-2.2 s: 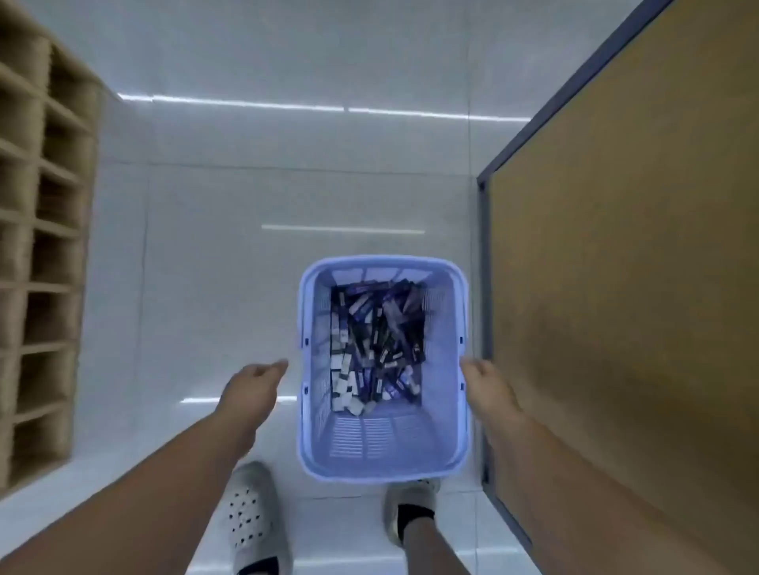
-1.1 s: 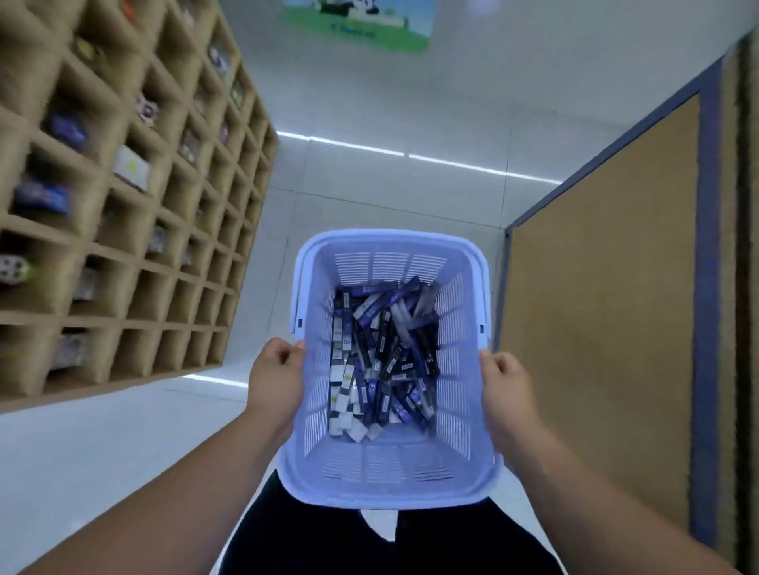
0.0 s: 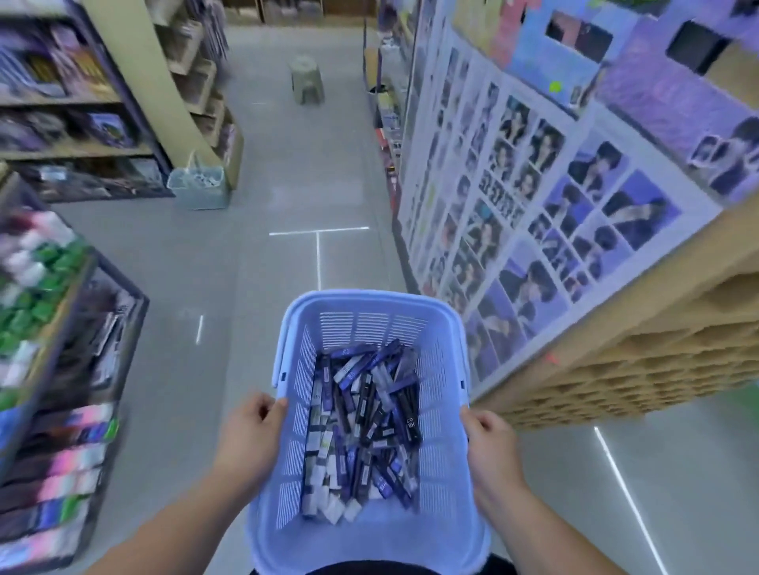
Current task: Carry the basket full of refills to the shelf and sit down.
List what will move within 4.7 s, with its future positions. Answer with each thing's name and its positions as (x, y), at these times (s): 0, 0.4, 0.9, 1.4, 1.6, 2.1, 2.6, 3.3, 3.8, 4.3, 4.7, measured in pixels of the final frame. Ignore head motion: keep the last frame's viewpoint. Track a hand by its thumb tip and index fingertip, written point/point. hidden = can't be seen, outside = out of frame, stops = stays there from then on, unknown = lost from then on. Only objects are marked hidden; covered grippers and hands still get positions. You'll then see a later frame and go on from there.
lavender plastic basket: (370, 433) (304, 292) (295, 153) (277, 64) (279, 46) outside outside outside outside outside (341, 19)
left hand: (281, 397)/(274, 423) (234, 278)/(226, 292) (239, 148)/(237, 162) (235, 56)/(233, 66) (242, 38)/(241, 46) outside/(258, 4) outside outside outside outside (346, 12)/(347, 16)
right hand: (459, 408)/(457, 432) (374, 268)/(373, 283) (342, 134)/(342, 144) (315, 54)/(313, 62) (316, 37)/(313, 42) outside outside outside outside outside (349, 21)/(354, 26)

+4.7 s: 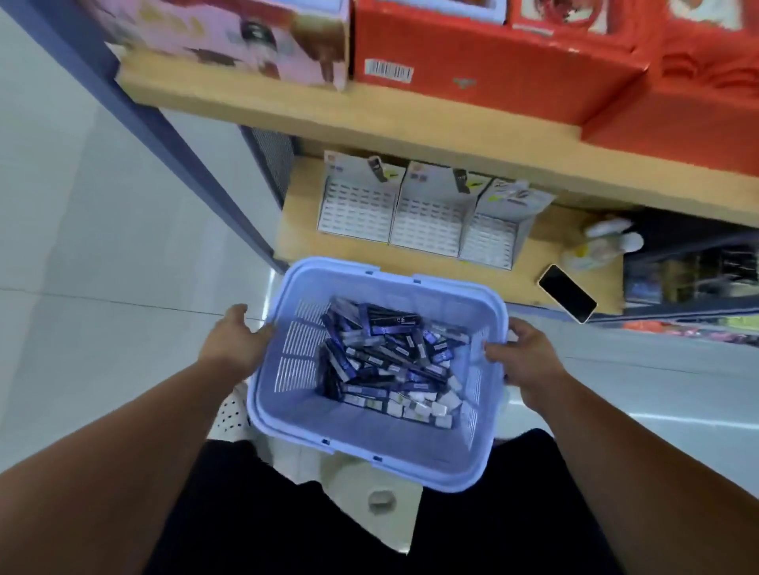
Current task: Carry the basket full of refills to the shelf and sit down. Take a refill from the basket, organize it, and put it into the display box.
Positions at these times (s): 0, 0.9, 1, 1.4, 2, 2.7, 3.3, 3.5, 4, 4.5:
lavender plastic basket: (379, 371) (386, 331) (384, 330) (384, 330) (386, 338) (389, 339) (392, 334) stops
left hand: (275, 321)/(248, 310) (323, 316)/(321, 321) (318, 319)/(318, 326) (316, 323)/(316, 330) (317, 297)/(321, 309) (314, 295)/(312, 312) stops
right hand: (482, 351)/(485, 329) (460, 319)/(456, 310) (457, 318)/(455, 310) (445, 324)/(460, 308) (398, 323)/(402, 307) (366, 324)/(378, 300) (351, 324)/(374, 307) (352, 333)/(370, 311) (343, 335)/(362, 315) (342, 325)/(353, 301)

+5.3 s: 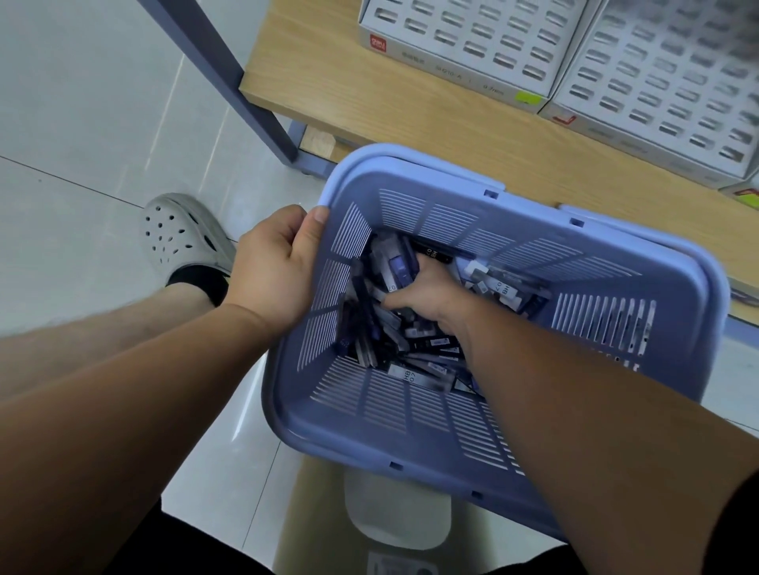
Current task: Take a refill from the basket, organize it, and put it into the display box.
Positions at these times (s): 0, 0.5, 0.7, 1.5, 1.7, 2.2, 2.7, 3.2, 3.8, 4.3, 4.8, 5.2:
lavender plastic basket: (491, 340) (472, 335) (462, 322) stops
bunch of pencil lead refills: (395, 263) (451, 284) (478, 282) hidden hidden hidden outside outside outside outside outside outside
white slotted display box: (472, 36) (472, 36) (472, 36) (472, 36) (472, 36) (472, 36) (472, 36) outside outside outside stops
blue refill case: hidden hidden hidden hidden hidden hidden outside (518, 3) outside outside outside outside
clear refill case with white label: hidden hidden hidden hidden hidden hidden outside outside outside outside (714, 11) (702, 18)
left hand: (317, 205)/(299, 250) (317, 203)/(304, 249) (317, 208)/(295, 208) unknown
right hand: (381, 307)/(390, 279) (433, 327)/(444, 297) (452, 324)/(464, 290) unknown

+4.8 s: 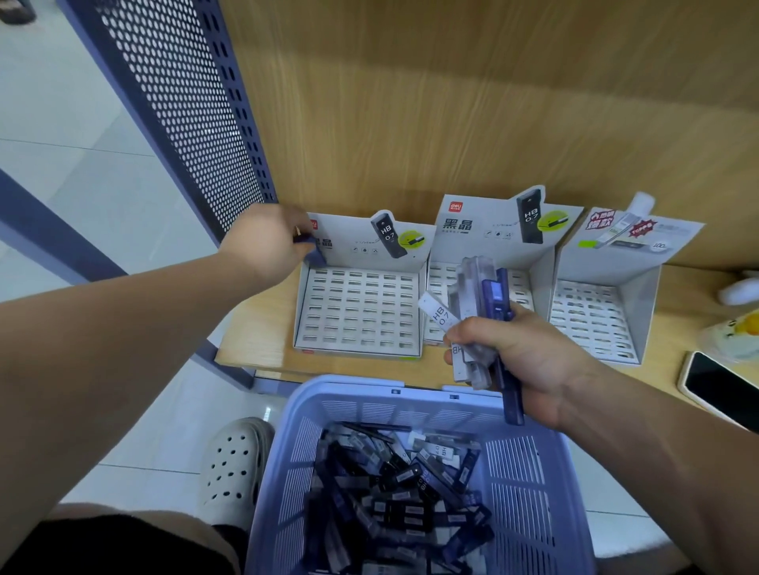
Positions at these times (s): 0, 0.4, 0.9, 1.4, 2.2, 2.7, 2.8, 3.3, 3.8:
bunch of pencil lead refills: (487, 328) (486, 328) (486, 328) (488, 327) (488, 326) (489, 324) (492, 321) (499, 316) (506, 300)
blue refill case: (312, 250) (314, 257) (322, 252) (322, 251) (317, 252) (322, 256) (323, 255) (332, 251) (332, 251)
clear refill case with white label: (441, 315) (439, 315) (438, 314) (441, 313) (441, 313) (445, 311) (448, 305) (452, 295) (420, 298)
left hand: (309, 238)/(311, 231) (311, 242)/(312, 241) (316, 244)/(316, 246) (313, 242)/(316, 244) (306, 243)/(307, 247) (313, 246)/(309, 254) (345, 250)/(334, 257) (444, 285)/(444, 287) (410, 272)/(411, 265)
right hand: (443, 338)/(456, 320) (440, 337)/(451, 317) (439, 339)/(455, 319) (442, 336)/(455, 316) (444, 338)/(459, 317) (446, 335)/(461, 315) (449, 331)/(469, 315) (446, 317)/(456, 300) (464, 299)/(466, 285)

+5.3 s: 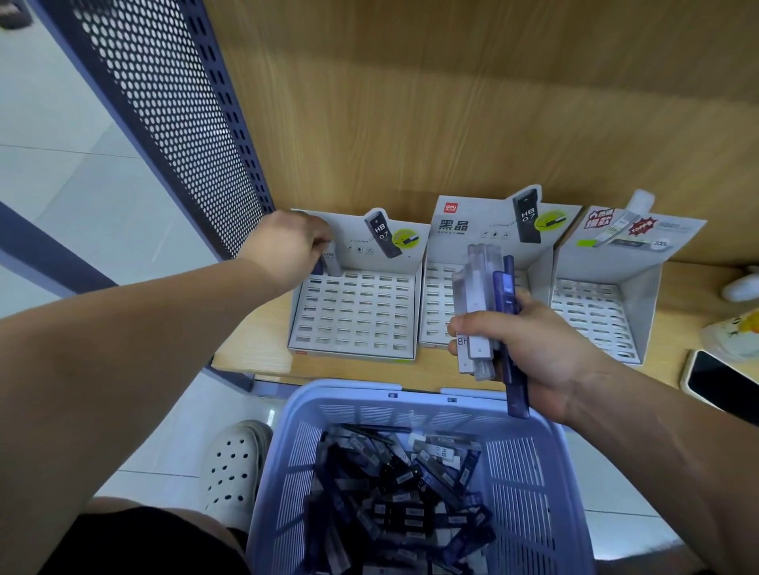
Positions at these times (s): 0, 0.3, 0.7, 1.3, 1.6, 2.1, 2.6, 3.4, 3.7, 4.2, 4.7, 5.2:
bunch of pencil lead refills: (490, 320) (490, 321) (490, 320) (481, 319) (483, 322) (498, 314) (514, 304) (503, 310) (506, 308) (506, 311) stops
clear refill case with white label: (463, 332) (462, 332) (462, 330) (454, 332) (452, 329) (432, 290) (454, 352) (429, 350) (368, 297) (335, 259) (329, 266) (328, 267)
clear refill case with white label: (478, 313) (477, 313) (476, 311) (473, 311) (471, 312) (484, 302) (498, 291) (487, 297) (491, 296) (490, 299) stops
blue refill case: hidden hidden hidden hidden hidden (464, 303) (483, 289) (473, 298) (476, 298) (475, 300) stops
left hand: (318, 240)/(324, 247) (311, 246)/(316, 258) (292, 259)/(331, 241) (418, 273)/(420, 281) (457, 293)/(449, 289) (419, 263)/(413, 259) (427, 332)/(439, 319) (437, 350)/(463, 311) (371, 272)/(372, 266) (329, 245)/(333, 238) (324, 250)/(329, 254) (320, 254)/(326, 260)
right hand: (445, 325)/(453, 299) (444, 326)/(453, 301) (446, 325)/(452, 300) (444, 335)/(437, 295) (440, 328)/(433, 297) (453, 319)/(451, 298) (466, 304)/(471, 289) (455, 310)/(461, 292) (459, 307)/(468, 292) (456, 312)/(467, 297) stops

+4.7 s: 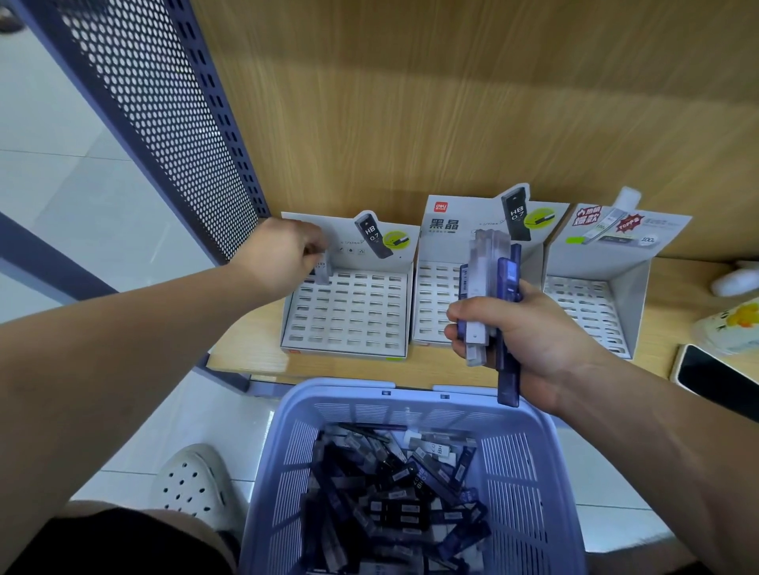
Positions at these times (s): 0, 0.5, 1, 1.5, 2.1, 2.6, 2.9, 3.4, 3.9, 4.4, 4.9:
bunch of pencil lead refills: (492, 309) (490, 310) (471, 314) (495, 298) (490, 297) (482, 307) (486, 306) (486, 307) (477, 308) (464, 319) (452, 312)
clear refill case with white label: (477, 298) (473, 300) (461, 308) (433, 275) (408, 331) (309, 279) (314, 275) (321, 273) (317, 285) stops
blue refill case: (463, 299) (461, 301) (443, 309) (466, 285) (462, 285) (454, 297) (459, 297) (458, 299) (449, 303) (414, 304) (392, 333)
left hand: (316, 250)/(321, 254) (313, 254)/(318, 260) (407, 244)/(402, 244) (426, 245)/(408, 243) (408, 336)/(441, 295) (311, 268)/(304, 259) (310, 263)/(307, 262) (313, 259)/(317, 261) (323, 268)/(320, 276) (415, 293)/(402, 287) (383, 365)/(392, 339)
right hand: (445, 309)/(457, 294) (443, 313)/(454, 297) (427, 324)/(437, 298) (447, 299)/(439, 279) (444, 303)/(446, 285) (435, 315)/(443, 294) (440, 315)/(445, 298) (440, 318)/(445, 298) (435, 324)/(435, 300) (420, 329)/(418, 304) (405, 317)/(419, 302)

